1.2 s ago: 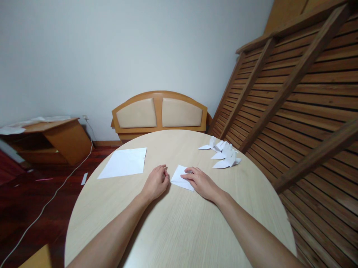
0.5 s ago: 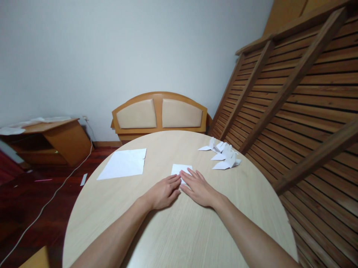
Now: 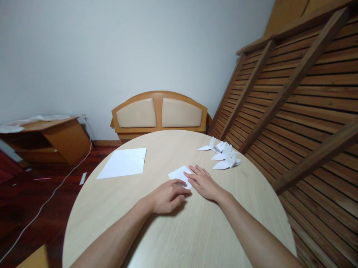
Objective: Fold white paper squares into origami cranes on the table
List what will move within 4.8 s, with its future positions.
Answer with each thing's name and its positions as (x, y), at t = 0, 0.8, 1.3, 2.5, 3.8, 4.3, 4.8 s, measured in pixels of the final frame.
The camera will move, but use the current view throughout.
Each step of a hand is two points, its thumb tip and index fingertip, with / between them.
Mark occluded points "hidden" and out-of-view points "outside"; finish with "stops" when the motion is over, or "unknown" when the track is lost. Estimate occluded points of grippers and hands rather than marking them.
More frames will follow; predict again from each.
white folded origami paper: (182, 177) (185, 185) (183, 183) (183, 182) (181, 177) (180, 179) (180, 180)
left hand: (183, 198)/(193, 196) (173, 196)/(181, 185) (177, 196)/(181, 187) (177, 183)/(177, 185) (176, 184)/(179, 174) (176, 183)/(177, 173) unknown
right hand: (189, 179)/(183, 173) (186, 185)/(182, 180) (187, 181)/(179, 177) (185, 181)/(181, 180) (187, 191)/(191, 174) (186, 189)/(184, 190) (191, 194)/(188, 197)

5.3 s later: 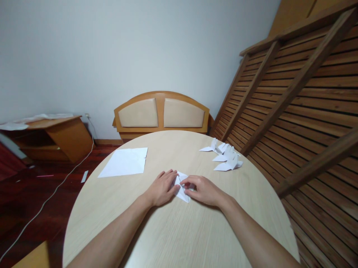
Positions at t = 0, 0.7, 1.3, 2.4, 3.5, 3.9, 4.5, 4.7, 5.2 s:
white folded origami paper: (182, 185) (183, 186) (184, 186) (184, 188) (185, 193) (187, 195) (189, 197) (187, 200) (184, 198)
left hand: (179, 187)/(180, 175) (178, 183)/(177, 180) (172, 190)/(182, 182) (175, 180)/(177, 177) (177, 178)/(178, 181) (179, 180)/(181, 179) (181, 181)/(184, 182) (180, 180)/(182, 182) (175, 175)/(174, 181)
right hand: (186, 191)/(180, 186) (187, 183)/(185, 165) (190, 181)/(184, 168) (191, 181)/(184, 177) (188, 176)/(190, 183) (186, 176)/(188, 181) (185, 174)/(185, 176) (183, 176)/(182, 178) (176, 198)/(180, 165)

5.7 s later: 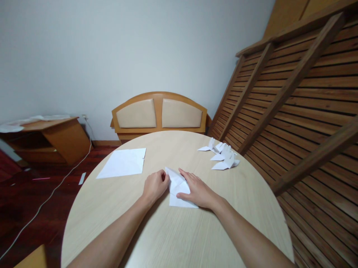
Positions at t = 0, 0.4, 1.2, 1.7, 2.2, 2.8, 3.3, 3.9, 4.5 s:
white folded origami paper: (180, 190) (180, 192) (176, 187) (178, 185) (177, 182) (180, 181) (179, 179) stops
left hand: (167, 175)/(166, 181) (172, 182)/(177, 167) (169, 181)/(168, 171) (178, 189)/(180, 175) (174, 185)/(173, 173) (178, 196)/(181, 177) (178, 192)/(178, 174) (175, 194)/(177, 175) (173, 194)/(178, 177)
right hand: (179, 198)/(178, 169) (179, 191)/(176, 176) (177, 195)/(172, 181) (179, 195)/(175, 179) (181, 199)/(178, 178) (182, 195)/(182, 174) (183, 192)/(181, 174) (185, 189)/(181, 185) (179, 187)/(178, 188)

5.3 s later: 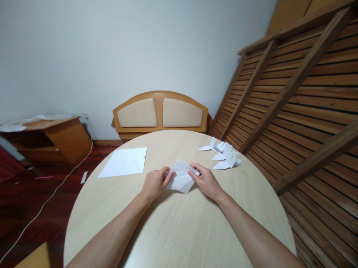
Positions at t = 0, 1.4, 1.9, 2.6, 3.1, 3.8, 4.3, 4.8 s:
left hand: (173, 172)/(171, 175) (176, 186)/(182, 183) (176, 187)/(181, 184) (177, 191)/(178, 187) (177, 184)/(177, 185) (175, 183)/(179, 179) (176, 182)/(178, 179) (180, 190)/(183, 187)
right hand: (188, 171)/(186, 169) (188, 182)/(185, 173) (185, 189)/(183, 175) (185, 182)/(182, 183) (184, 182)/(182, 182) (187, 181)/(179, 174) (183, 190)/(185, 172) (188, 180)/(188, 170)

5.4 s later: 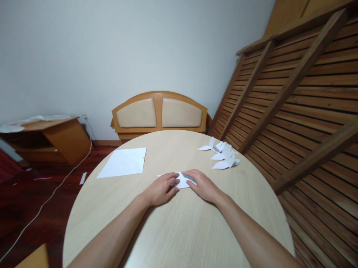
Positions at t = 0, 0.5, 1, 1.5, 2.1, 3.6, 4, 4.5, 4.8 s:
left hand: (178, 190)/(181, 183) (176, 187)/(183, 175) (176, 184)/(183, 177) (170, 185)/(182, 181) (178, 186)/(182, 177) (181, 195)/(181, 173) (178, 191)/(180, 172) (174, 191)/(177, 172) (171, 189)/(178, 172)
right hand: (187, 181)/(181, 173) (181, 189)/(177, 176) (188, 191)/(184, 183) (189, 181)/(187, 184) (189, 197)/(182, 177) (181, 198)/(178, 175) (182, 184)/(181, 177) (189, 188)/(180, 185) (188, 183)/(185, 184)

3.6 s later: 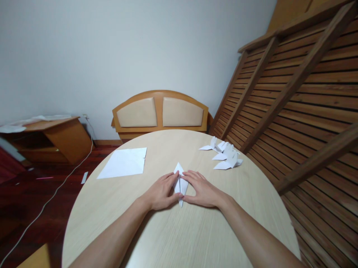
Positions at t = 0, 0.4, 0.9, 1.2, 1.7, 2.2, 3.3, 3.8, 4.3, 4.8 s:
white folded origami paper: (180, 184) (180, 185) (180, 186) (180, 186) (181, 186) (182, 187) (184, 191) (185, 194) stops
left hand: (182, 196)/(182, 174) (179, 193)/(181, 173) (175, 192)/(178, 173) (172, 191)/(179, 173) (173, 182)/(178, 177) (172, 178)/(173, 174) (176, 177)/(176, 175) (176, 175)/(177, 174) (173, 175)/(173, 174) (176, 173)/(176, 171)
right hand: (182, 200)/(179, 177) (183, 186)/(182, 178) (190, 190)/(181, 186) (189, 184)/(186, 185) (188, 179)/(186, 180) (188, 176)/(189, 181) (187, 177)/(190, 185) (186, 176)/(192, 187) (183, 181)/(189, 190) (184, 179)/(189, 189)

